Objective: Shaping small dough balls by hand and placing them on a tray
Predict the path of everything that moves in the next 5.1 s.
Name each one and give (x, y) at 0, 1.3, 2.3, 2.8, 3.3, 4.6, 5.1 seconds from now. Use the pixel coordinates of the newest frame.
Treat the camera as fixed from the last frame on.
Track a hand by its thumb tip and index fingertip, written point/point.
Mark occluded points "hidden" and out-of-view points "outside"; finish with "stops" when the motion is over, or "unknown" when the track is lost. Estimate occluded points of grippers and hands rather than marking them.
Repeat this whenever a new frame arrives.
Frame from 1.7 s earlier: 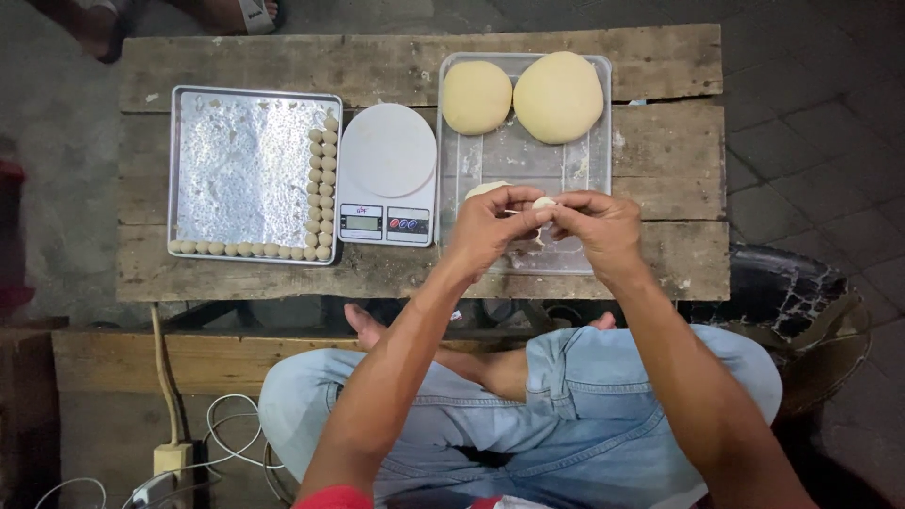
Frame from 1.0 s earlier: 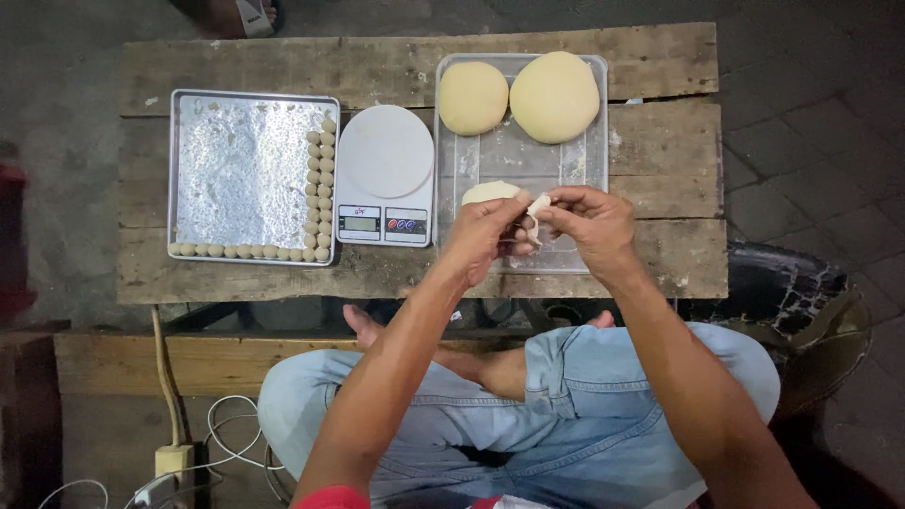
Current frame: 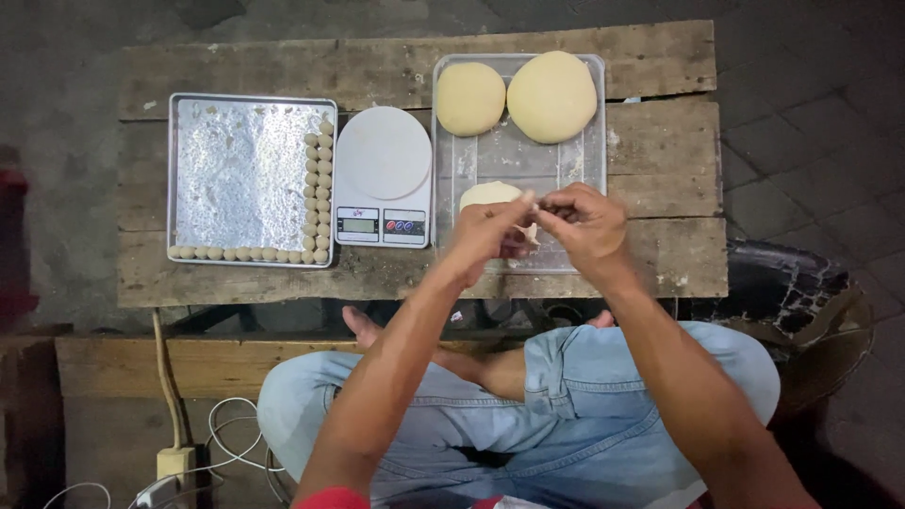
left hand: (528, 196)/(533, 214) (535, 210)/(528, 206) (488, 204)/(501, 197) (485, 181)/(497, 172) (502, 179)/(516, 177) (517, 251)/(534, 239) (495, 237)/(526, 210)

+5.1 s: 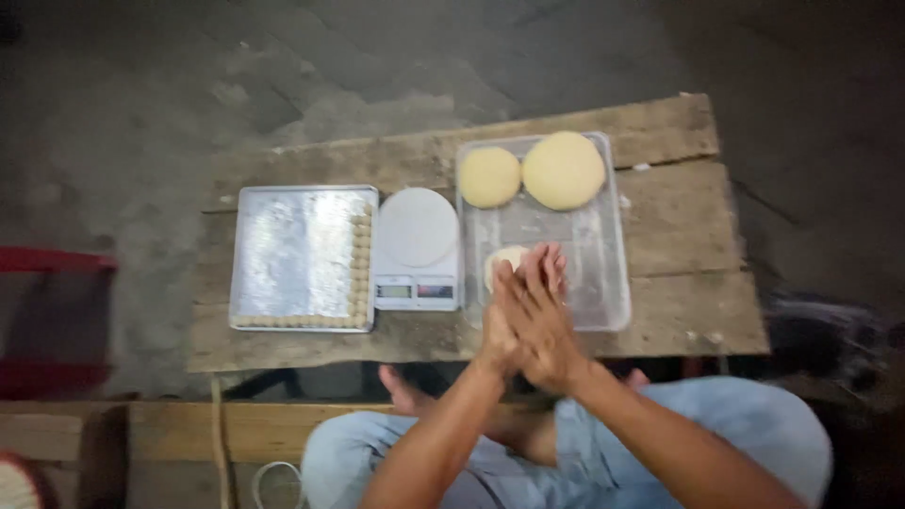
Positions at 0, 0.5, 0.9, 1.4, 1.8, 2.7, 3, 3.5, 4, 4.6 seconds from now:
left hand: (514, 293)/(543, 269) (428, 279)/(471, 246) (532, 305)/(538, 271) (522, 297)/(533, 292) (414, 201)/(412, 199) (341, 213)/(337, 189) (393, 222)/(381, 198) (519, 307)/(529, 260) (521, 299)/(536, 265) (524, 297)/(534, 261)
right hand: (510, 348)/(494, 277) (457, 351)/(453, 279) (521, 321)/(523, 250) (501, 324)/(496, 254) (517, 276)/(523, 228) (517, 262)/(514, 238) (559, 266)/(565, 257) (537, 298)/(552, 277) stops

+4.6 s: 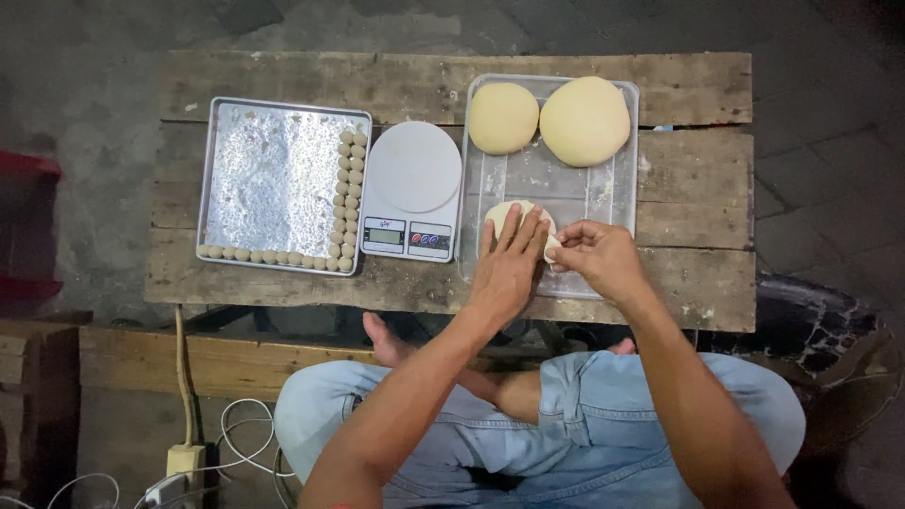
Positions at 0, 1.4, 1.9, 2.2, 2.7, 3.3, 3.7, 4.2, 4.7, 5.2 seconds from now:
small piece of pale dough: hidden (559, 250) (545, 207) (529, 215) (429, 180) (451, 179) (543, 220) stops
left hand: (532, 258)/(547, 220) (545, 251)/(553, 237) (554, 242)/(533, 198) (529, 222)/(528, 209) (429, 178)/(423, 174) (453, 186)/(448, 178) (537, 228)/(533, 214) (547, 228)/(543, 210) (536, 217)/(537, 220) (544, 223)/(539, 217)
right hand: (550, 256)/(558, 240) (559, 257)/(561, 243) (588, 219)/(564, 203) (548, 234)/(539, 212) (567, 216)/(561, 209) (547, 229)/(550, 214) (540, 235)/(551, 210) (554, 227)/(554, 215) (553, 230)/(560, 215) (547, 231)/(552, 226)

